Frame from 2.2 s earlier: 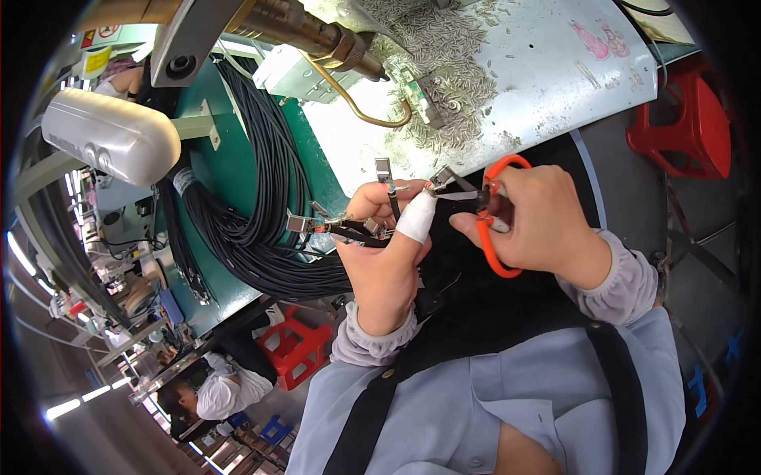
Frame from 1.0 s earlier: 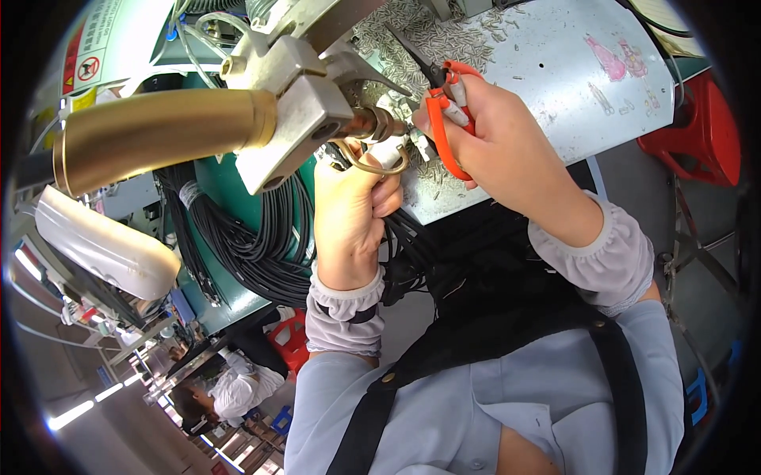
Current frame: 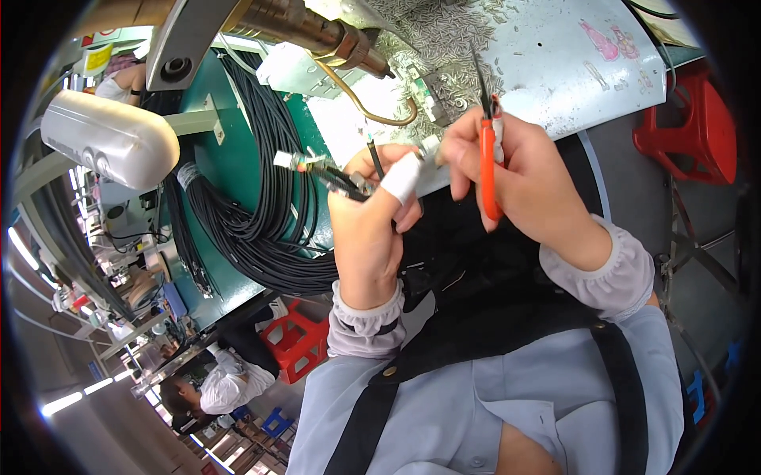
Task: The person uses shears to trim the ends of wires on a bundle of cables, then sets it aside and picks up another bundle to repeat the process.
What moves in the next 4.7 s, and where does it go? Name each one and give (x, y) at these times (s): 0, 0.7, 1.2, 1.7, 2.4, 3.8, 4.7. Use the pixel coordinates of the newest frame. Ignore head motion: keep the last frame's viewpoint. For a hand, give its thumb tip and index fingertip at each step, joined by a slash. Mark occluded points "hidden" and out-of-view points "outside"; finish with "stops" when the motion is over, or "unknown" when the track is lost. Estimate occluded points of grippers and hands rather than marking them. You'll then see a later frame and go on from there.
orange-handled shears: (489, 142) (446, 69) (444, 72) (628, 154) (520, 231) (516, 207) (482, 208)
bunch of black cables with metal connectors: (354, 188) (352, 124) (351, 125) (358, 212) (364, 222) (380, 224) (376, 225)
left hand: (410, 164)/(405, 147) (392, 111)/(386, 108) (396, 112)/(395, 109) (414, 176)/(429, 159) (429, 197)/(433, 177) (439, 198)/(426, 175) (438, 192)/(423, 175)
right hand: (457, 141)/(459, 156) (429, 85)/(440, 88) (427, 89)/(444, 93) (554, 109)/(558, 101) (491, 189)/(478, 177) (480, 173)/(477, 161) (464, 217)/(496, 204)

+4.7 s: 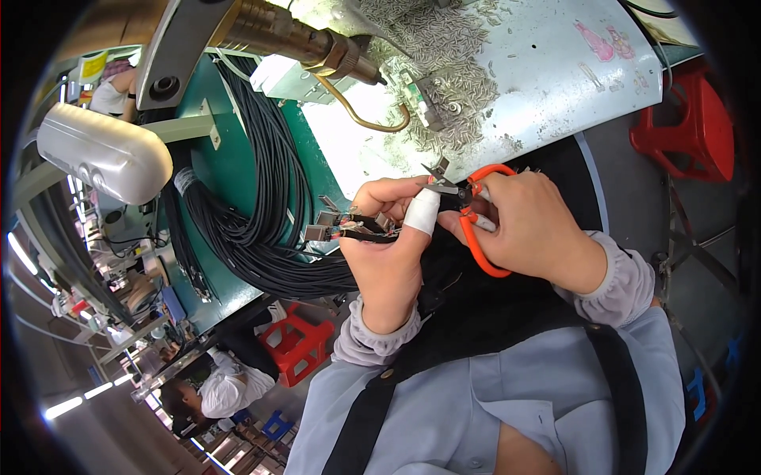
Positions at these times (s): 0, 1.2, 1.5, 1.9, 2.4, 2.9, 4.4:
orange-handled shears: (473, 211) (431, 88) (452, 91) (571, 138) (523, 163) (503, 208) (483, 212)
bunch of black cables with metal connectors: (369, 230) (341, 140) (341, 146) (351, 219) (381, 227) (375, 228) (369, 235)
left hand: (429, 197)/(414, 180) (387, 119)/(382, 119) (392, 128)/(392, 119) (351, 168)/(372, 150) (413, 200)/(449, 186) (433, 216)/(428, 182) (428, 203)/(417, 191)
right hand: (456, 220)/(488, 207) (427, 98)/(430, 94) (431, 103)/(437, 104) (514, 121)/(518, 110) (458, 175)/(471, 179) (466, 171)/(451, 158) (458, 227)/(498, 213)

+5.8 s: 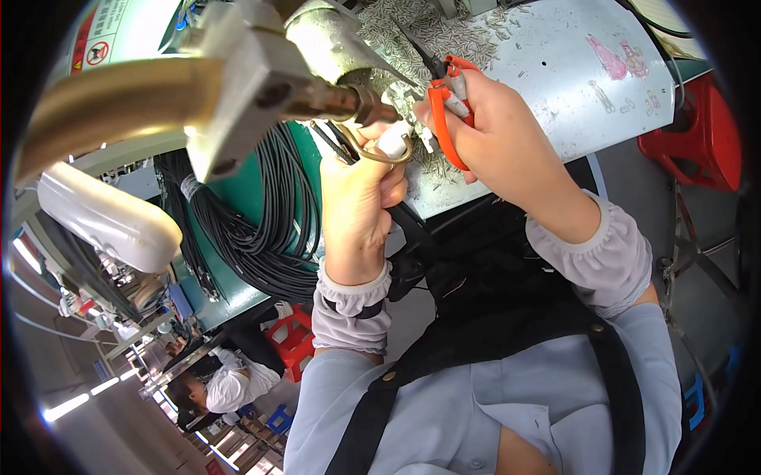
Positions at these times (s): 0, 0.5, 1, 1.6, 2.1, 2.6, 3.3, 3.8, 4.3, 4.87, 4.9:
orange-handled shears: (442, 95) (505, 165) (496, 197) (447, 90) (435, 95) (462, 104) (480, 213) (502, 258) (509, 213) (494, 206) (495, 207)
bunch of black cables with metal connectors: (347, 150) (358, 237) (359, 242) (350, 151) (342, 157) (348, 166) (379, 229) (371, 254) (370, 243) (381, 248) (379, 247)
left hand: (393, 138)/(394, 130) (413, 215)/(421, 194) (418, 211)/(411, 191) (394, 136)/(398, 127) (383, 143)/(387, 141) (387, 149)/(395, 141) (404, 198)/(430, 172) (418, 247)/(429, 213) (439, 229)/(428, 210) (440, 216)/(427, 201) (439, 217)/(426, 202)
right hand: (430, 112)/(436, 116) (461, 174)/(470, 191) (447, 197)/(455, 209) (427, 105)/(446, 112) (423, 115)/(428, 119) (430, 119)/(443, 126) (447, 230)/(447, 210) (473, 209)/(455, 208) (476, 210)/(464, 197) (468, 209)/(468, 195) (466, 208)/(471, 197)

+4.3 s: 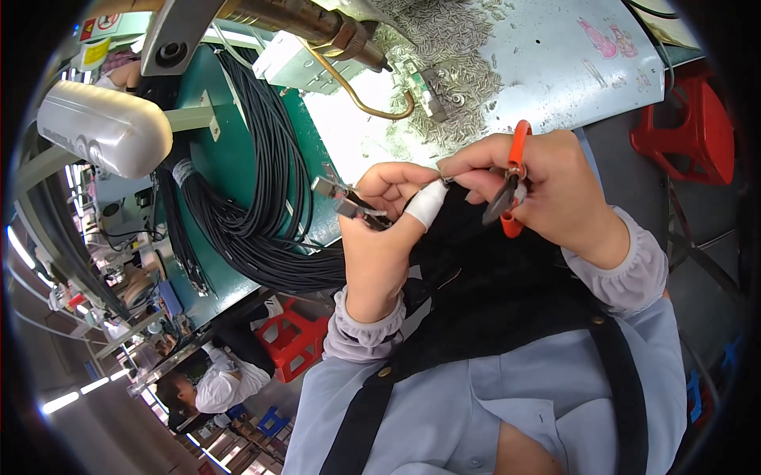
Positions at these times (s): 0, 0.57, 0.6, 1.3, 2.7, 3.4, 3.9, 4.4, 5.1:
orange-handled shears: (511, 184) (496, 179) (496, 178) (511, 156) (523, 105) (495, 220) (527, 193) (506, 202) (518, 168)
bunch of black cables with metal connectors: (369, 214) (380, 219) (378, 219) (351, 151) (353, 184) (378, 204) (373, 203) (381, 202) (361, 151)
left hand: (440, 199)/(428, 180) (441, 187)/(427, 172) (440, 187)/(426, 172) (400, 127)/(400, 120) (395, 146)/(405, 136) (432, 190)/(434, 162) (434, 195)/(427, 181) (444, 186)/(436, 172) (410, 133)/(406, 122)
right hand: (477, 182)/(466, 166) (469, 182)/(469, 167) (467, 180)/(472, 169) (465, 161)/(489, 168) (473, 105)/(474, 101) (467, 170)/(457, 154) (475, 185)/(471, 169) (468, 167)/(479, 162) (487, 162)/(504, 168)

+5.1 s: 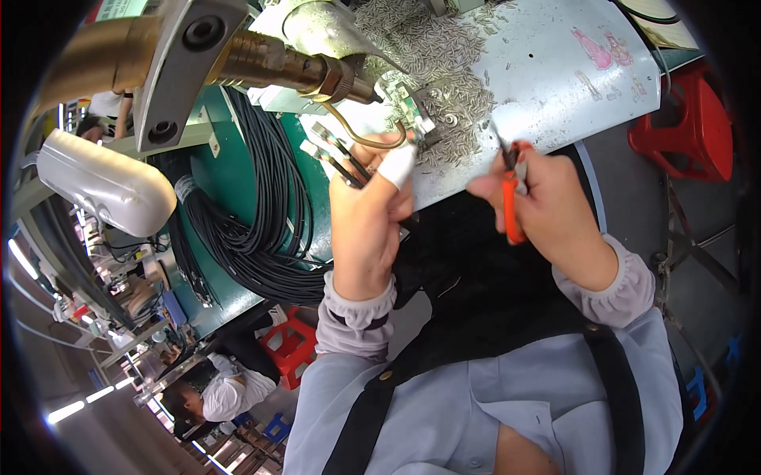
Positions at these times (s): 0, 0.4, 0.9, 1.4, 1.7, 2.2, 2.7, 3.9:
orange-handled shears: (511, 184) (438, 88) (432, 92) (528, 112) (482, 167) (489, 232) (512, 219) (484, 216)
bunch of black cables with metal connectors: (357, 173) (342, 138) (340, 146) (353, 208) (397, 232) (382, 231) (382, 240) (376, 233)
left hand: (404, 155)/(400, 144) (389, 125)/(386, 120) (384, 132)/(375, 135) (398, 174)/(406, 156) (450, 218)/(459, 195) (428, 219)/(433, 183) (442, 219)/(429, 198) (421, 196)/(410, 182)
right hand: (480, 179)/(497, 184) (425, 101)/(435, 105) (416, 106)/(427, 107) (475, 122)/(484, 120) (446, 180)/(451, 168) (467, 177)/(448, 162) (476, 196)/(463, 186) (465, 224)/(504, 218)

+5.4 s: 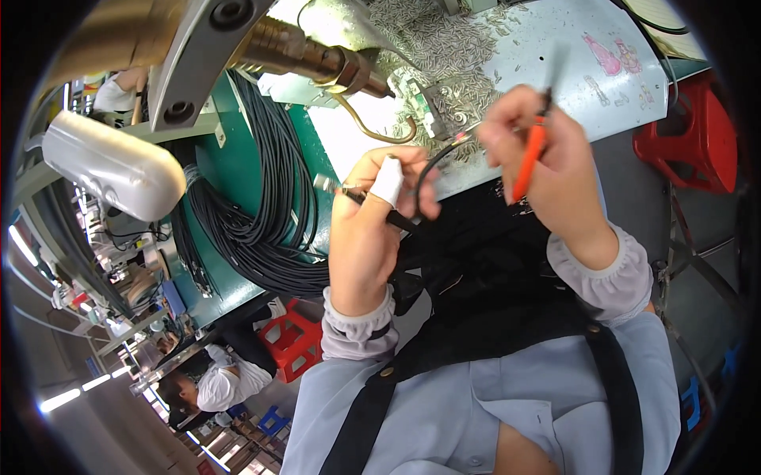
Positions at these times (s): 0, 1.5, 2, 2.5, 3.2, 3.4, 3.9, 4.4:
orange-handled shears: (536, 133) (517, 235) (511, 233) (515, 216) (511, 174) (466, 99) (449, 94) (486, 118)
bunch of black cables with metal connectors: (371, 202) (383, 235) (391, 233) (388, 229) (360, 169) (354, 145) (346, 143) (355, 167)
left hand: (396, 159)/(410, 147) (440, 214)/(438, 189) (451, 219)/(440, 200) (450, 210)/(441, 191) (411, 148)/(410, 139) (404, 119)/(400, 114) (392, 124)/(385, 127) (404, 150)/(405, 140)
right hand: (486, 131)/(489, 133) (479, 200)/(470, 183) (477, 190)/(477, 184) (473, 193)/(481, 184) (476, 178)/(500, 185) (448, 105)/(462, 108) (432, 107)/(441, 108) (454, 124)/(463, 127)

